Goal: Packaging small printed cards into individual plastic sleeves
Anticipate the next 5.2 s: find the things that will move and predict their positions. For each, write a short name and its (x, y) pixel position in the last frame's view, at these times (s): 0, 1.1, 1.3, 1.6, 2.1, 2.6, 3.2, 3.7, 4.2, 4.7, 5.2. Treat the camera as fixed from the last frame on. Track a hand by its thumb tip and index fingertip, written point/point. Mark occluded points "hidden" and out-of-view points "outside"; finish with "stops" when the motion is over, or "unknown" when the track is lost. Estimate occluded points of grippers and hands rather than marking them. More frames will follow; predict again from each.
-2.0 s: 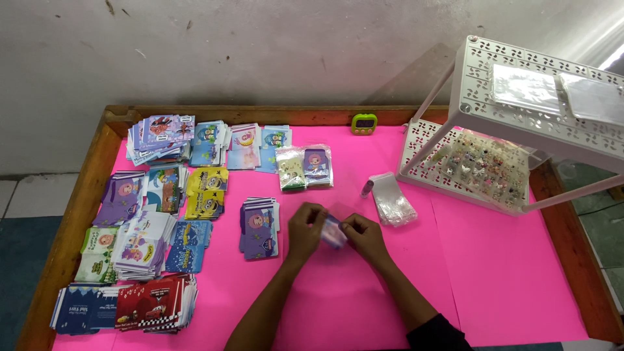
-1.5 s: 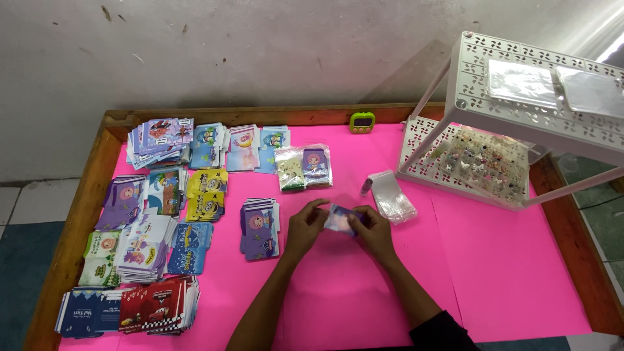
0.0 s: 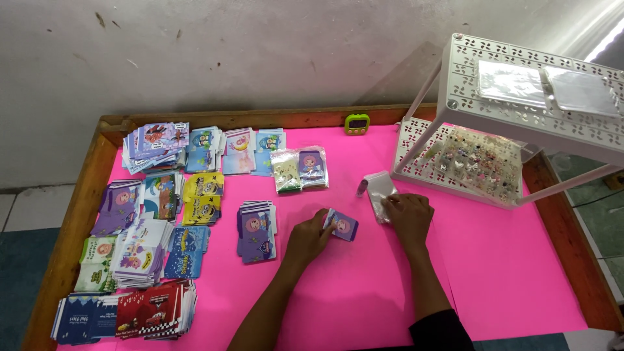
folded purple cartoon card: (341, 225) (335, 225) (335, 228) (338, 223) (335, 224) (331, 215) (330, 209) (335, 207) (335, 206) (337, 206) (334, 212)
clear plastic sleeve: (381, 195) (312, 208) (311, 208) (311, 206) (317, 208) (323, 210) (328, 208) (335, 208) (337, 208) (339, 208) (337, 212)
left hand: (334, 226)/(327, 211) (307, 205)/(306, 195) (309, 205)/(307, 195) (308, 205)/(308, 196) (318, 207)/(318, 197) (315, 208)/(312, 195) (335, 217)/(332, 214) (325, 210)/(324, 209) (331, 213)/(329, 212) (334, 216)/(331, 213) (317, 209)/(317, 204)
right hand: (385, 202)/(390, 199) (335, 229)/(342, 214) (339, 226)/(343, 217) (346, 218)/(349, 213) (341, 219)/(345, 214) (342, 221)/(344, 210) (344, 221)/(345, 213) (349, 218)/(350, 211) (349, 218)/(351, 216) (348, 219)/(350, 214) (357, 214)/(354, 210)

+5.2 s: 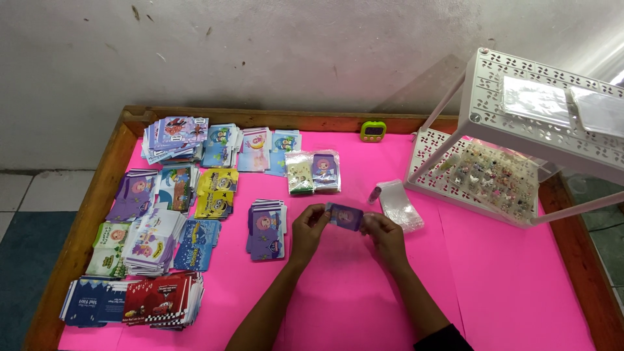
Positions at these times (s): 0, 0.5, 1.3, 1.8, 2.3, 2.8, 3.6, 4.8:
folded purple cartoon card: (344, 216) (353, 212) (348, 215) (353, 233) (351, 232) (355, 224) (348, 211) (322, 169)
clear plastic sleeve: (347, 217) (353, 211) (349, 211) (355, 230) (353, 230) (356, 223) (348, 209) (323, 168)
left hand: (328, 213)/(328, 207) (340, 217)/(340, 210) (339, 220)/(338, 216) (345, 230)/(346, 225) (342, 226)/(343, 222) (347, 238)/(347, 231) (340, 223)/(339, 217) (320, 209)/(320, 202)
right hand: (368, 221)/(365, 216) (355, 222)/(355, 220) (356, 225)/(359, 217) (363, 220)/(365, 215) (360, 222)/(364, 218) (366, 217)/(371, 214) (363, 220)/(373, 207) (324, 179)/(325, 172)

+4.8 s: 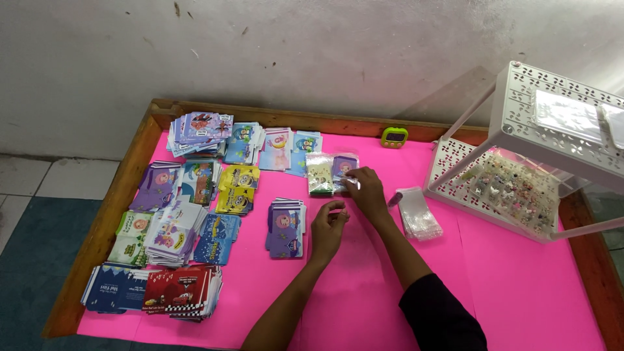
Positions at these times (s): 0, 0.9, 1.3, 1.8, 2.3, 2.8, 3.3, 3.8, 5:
unfolded purple card with white back: (284, 233) (284, 233) (284, 233) (284, 233) (284, 227) (285, 226) (348, 258) (350, 242) (355, 231)
small purple glue stick: (395, 199) (395, 199) (395, 199) (395, 199) (395, 199) (395, 199) (395, 199) (393, 210) (385, 248)
left hand: (344, 211)/(343, 204) (345, 213)/(345, 205) (345, 214)/(347, 206) (310, 217)/(303, 210) (301, 223)/(294, 224) (299, 220)/(294, 227) (358, 240)/(356, 237) (358, 252)/(364, 238) (357, 237)/(361, 235)
right hand: (346, 181)/(347, 174) (345, 194)/(342, 192) (346, 180)/(357, 169) (354, 231)/(357, 215) (362, 246)/(363, 235) (363, 247)/(363, 235) (406, 214)/(418, 205) (388, 216)/(395, 207) (380, 247)/(383, 243)

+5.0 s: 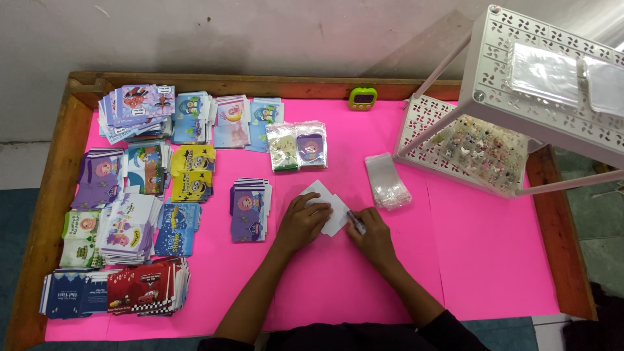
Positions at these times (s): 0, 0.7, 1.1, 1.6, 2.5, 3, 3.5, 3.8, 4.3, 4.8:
small purple glue stick: (356, 222) (343, 206) (346, 209) (353, 221) (347, 233) (340, 204) (341, 207) (352, 228) (355, 226) (351, 217)
left hand: (327, 215)/(330, 212) (326, 215)/(329, 214) (327, 216)/(328, 212) (326, 214)/(328, 198) (327, 214)/(329, 213) stops
right hand: (350, 222)/(354, 217) (334, 204)/(339, 199) (338, 209)/(342, 203) (346, 220)/(351, 215) (340, 232)/(343, 228) (333, 204)/(338, 200) (334, 206)/(337, 201) (345, 228)/(349, 223) (348, 225)/(353, 221) (343, 216)/(347, 212)

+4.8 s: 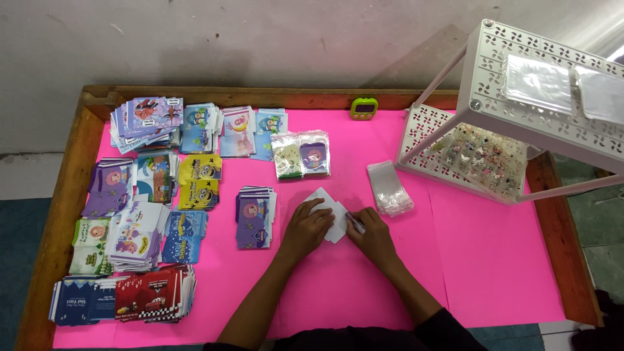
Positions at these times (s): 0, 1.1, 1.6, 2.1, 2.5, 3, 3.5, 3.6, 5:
small purple glue stick: (355, 223) (353, 236) (357, 233) (352, 222) (349, 219) (352, 222) (348, 243) (359, 233) (346, 212)
left hand: (331, 220)/(332, 218) (332, 221)/(332, 218) (331, 220)/(332, 219) (332, 220)/(332, 219) (331, 220)/(332, 216) (333, 221)/(332, 202) (332, 221)/(332, 203) (332, 221)/(332, 202) (332, 221)/(332, 216)
right hand: (347, 222)/(351, 218) (348, 235)/(351, 231) (352, 232)/(356, 227) (344, 222)/(348, 217) (342, 220)/(346, 214) (344, 223)/(348, 218) (340, 243)/(344, 237) (350, 233)/(355, 228) (338, 212)/(342, 207)

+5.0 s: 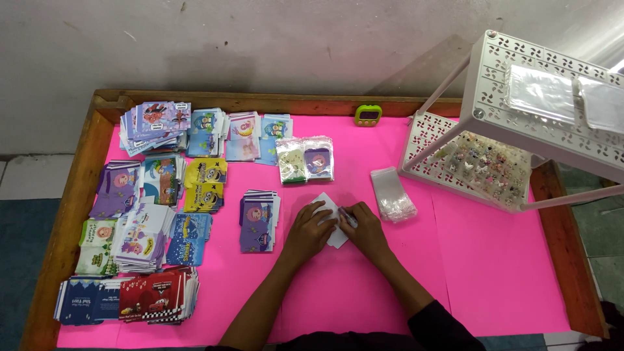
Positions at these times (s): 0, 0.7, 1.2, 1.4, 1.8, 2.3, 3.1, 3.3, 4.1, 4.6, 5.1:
small purple glue stick: (348, 217) (360, 239) (356, 238) (353, 224) (354, 225) (358, 229) (347, 253) (357, 242) (351, 221) (360, 240) (357, 243)
right hand: (341, 217)/(344, 212) (352, 238)/(357, 233) (349, 238)/(353, 232) (346, 224)/(351, 219) (346, 225)/(350, 220) (350, 229)/(354, 223) (339, 251)/(343, 246) (349, 242)/(354, 237) (344, 221)/(347, 216) (352, 240)/(357, 234) (350, 243)/(354, 238)

